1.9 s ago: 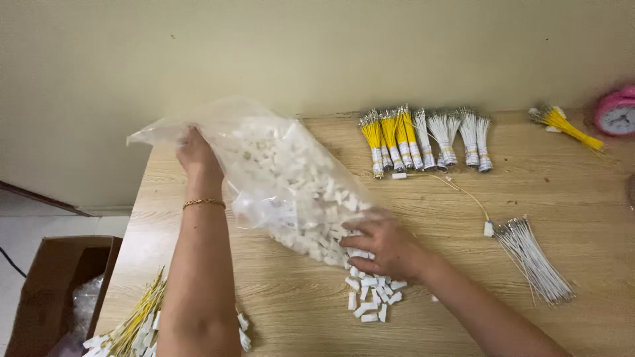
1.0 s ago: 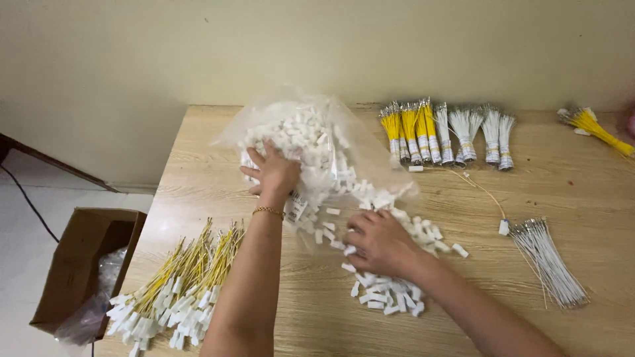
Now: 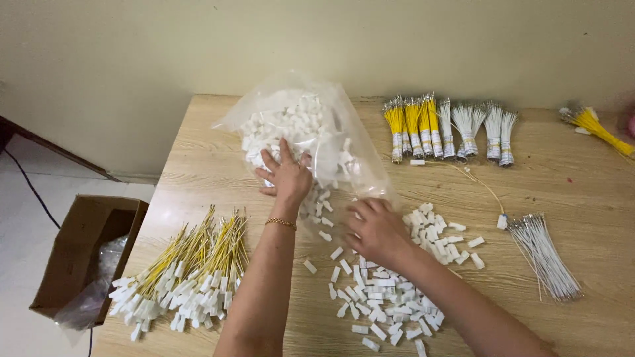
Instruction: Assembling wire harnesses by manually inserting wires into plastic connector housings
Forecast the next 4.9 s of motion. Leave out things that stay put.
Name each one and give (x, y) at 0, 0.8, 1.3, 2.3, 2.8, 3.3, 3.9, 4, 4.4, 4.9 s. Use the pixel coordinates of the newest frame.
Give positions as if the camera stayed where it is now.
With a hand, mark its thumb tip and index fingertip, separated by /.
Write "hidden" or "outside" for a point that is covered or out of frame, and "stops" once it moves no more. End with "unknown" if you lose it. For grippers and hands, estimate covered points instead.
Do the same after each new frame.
clear plastic bag of white connectors: (300, 141) (296, 139) (293, 141) (301, 142) (303, 135) (248, 75) (257, 68) (252, 76) (251, 68) (270, 66)
pile of white connector housings: (402, 278) (401, 277) (403, 277) (416, 284) (412, 260) stops
left hand: (306, 156)/(284, 143) (300, 146)/(279, 138) (299, 147)/(278, 138) (304, 211)/(282, 188) (260, 156)/(269, 163) (173, 55)/(145, 40) (234, 71)/(172, 44) (213, 78)/(155, 78) (196, 83)/(195, 93) (195, 47)/(191, 59)
right hand: (345, 235)/(352, 226) (313, 214)/(311, 203) (347, 242)/(356, 240) (370, 263)/(373, 253) (380, 184)/(406, 167) outside outside (305, 50)/(342, 20) (296, 94)/(299, 99) (291, 95)/(302, 98)

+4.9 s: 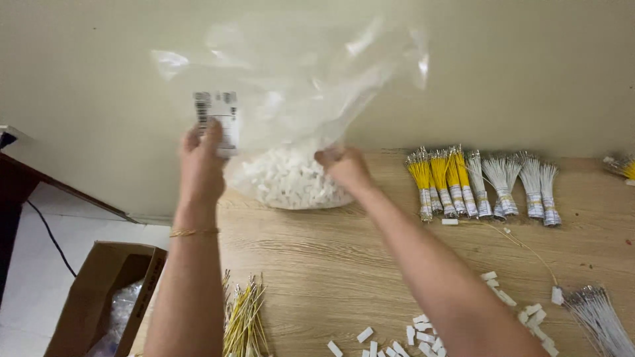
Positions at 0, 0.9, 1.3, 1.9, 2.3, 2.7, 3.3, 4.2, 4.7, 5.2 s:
clear plastic bag of white connectors: (288, 129) (308, 179) (301, 184) (305, 202) (304, 183) (302, 166) (299, 166) (291, 170) stops
pile of white connector housings: (451, 332) (451, 332) (451, 332) (451, 332) (451, 332) (451, 332) (451, 332) (451, 332) (434, 336) (406, 317)
left hand: (213, 119)/(209, 127) (249, 151)/(234, 132) (237, 143)/(216, 121) (248, 159)/(232, 174) (233, 148)/(223, 156) (249, 123)/(240, 130) (292, 160)/(278, 136) outside outside outside/(339, 331)
right hand: (309, 156)/(320, 156) (340, 141)/(348, 126) (346, 124)/(364, 105) (357, 176)/(355, 170) (345, 132)/(349, 139) (342, 129)/(353, 130) (317, 184)/(335, 152) outside outside outside/(485, 315)

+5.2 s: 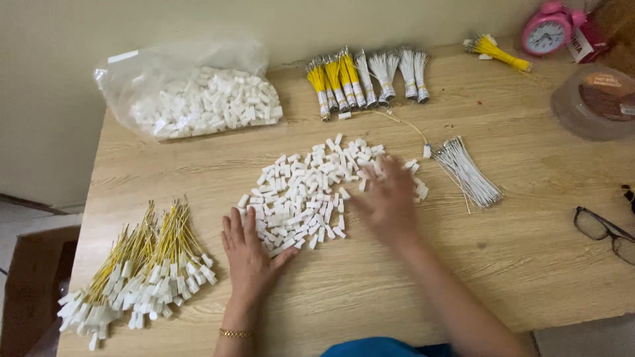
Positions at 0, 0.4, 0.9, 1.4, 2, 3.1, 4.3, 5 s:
pile of white connector housings: (313, 193) (308, 194) (309, 194) (306, 188) (306, 188) (295, 198) (275, 204) (269, 204)
single wire with white connector: (413, 127) (413, 127) (409, 127) (435, 90) (401, 100) stops
small bunch of white wires: hidden hidden hidden hidden hidden hidden (466, 154) (429, 183)
left hand: (297, 252)/(252, 210) (293, 246)/(253, 209) (289, 243)/(253, 212) (284, 238)/(254, 211) (281, 239)/(254, 213) (358, 161)/(358, 148) (337, 165)/(333, 161) (330, 137)/(322, 135)
right hand: (346, 200)/(361, 165) (360, 181)/(375, 157) (416, 138)/(426, 140) (435, 109)/(433, 123) (463, 137)/(464, 136) (448, 165)/(452, 154) (464, 150)/(464, 151) (421, 183)/(421, 181)

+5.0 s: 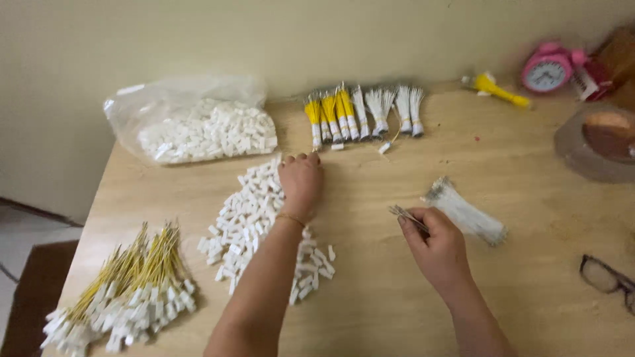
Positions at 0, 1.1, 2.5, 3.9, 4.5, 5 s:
small bunch of white wires: (412, 220) (383, 265) (370, 282) (391, 250) (381, 262) (386, 264)
white connector housing: hidden hidden (342, 276) (362, 247) stops
left hand: (321, 165)/(314, 164) (334, 258)/(337, 246) (335, 276)/(342, 264) (310, 198)/(304, 196) (353, 261)/(355, 251) (355, 259)/(360, 260)
right hand: (403, 220)/(404, 217) (368, 262)/(368, 257) (354, 286)/(356, 279) (383, 245)/(378, 238) (368, 258)/(364, 255) (371, 262)/(368, 257)

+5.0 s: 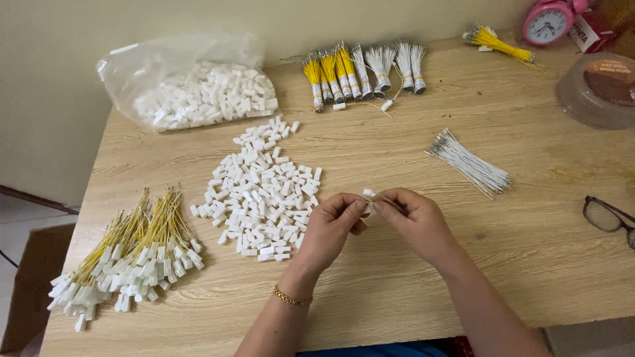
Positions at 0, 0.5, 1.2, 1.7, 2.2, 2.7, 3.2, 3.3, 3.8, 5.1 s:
white connector housing: hidden hidden hidden hidden hidden hidden (336, 172) hidden hidden (369, 214)
left hand: (362, 202)/(366, 204) (350, 196)/(356, 198) (346, 195)/(352, 198) (351, 197)/(356, 200) (356, 196)/(360, 200) (347, 182)/(337, 172) (346, 177)/(345, 166) (359, 190)/(361, 178) (365, 204)/(371, 199) (364, 210)/(366, 206)
right hand: (378, 203)/(375, 199) (379, 207)/(376, 202) (374, 211)/(375, 207) (370, 214)/(370, 208) (373, 214)/(376, 211) (384, 204)/(380, 200) (388, 197)/(385, 191) (381, 201)/(379, 198) (379, 207)/(377, 201) (377, 216)/(377, 214)

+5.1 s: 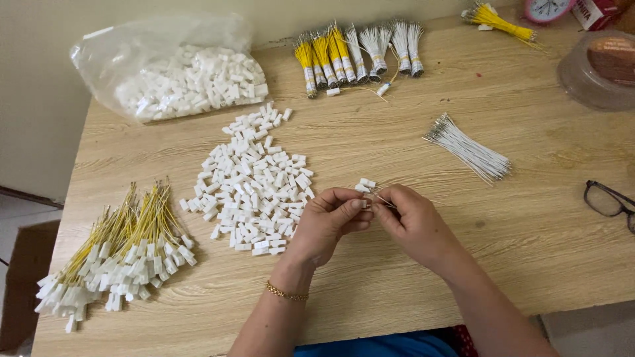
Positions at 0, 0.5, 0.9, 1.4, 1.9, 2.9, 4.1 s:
small bunch of white wires: (389, 203) (385, 199) (392, 188) (394, 196) (389, 200) (390, 200) (404, 198)
white connector housing: (362, 188) (356, 182) stops
white connector housing: (365, 204) (364, 194) (363, 187) (362, 187) (355, 194) (354, 191) (369, 188)
left hand: (360, 201)/(362, 196) (369, 197)/(366, 187) (308, 166)/(306, 169) (314, 163)/(306, 162) (341, 184)/(353, 183) (341, 181)/(353, 181) (311, 166)/(310, 167)
right hand: (374, 207)/(374, 204) (376, 198)/(375, 197) (387, 186)/(381, 181) (380, 193)/(375, 190) (374, 199)/(373, 200) (375, 201)/(374, 200) (447, 152)/(455, 138)

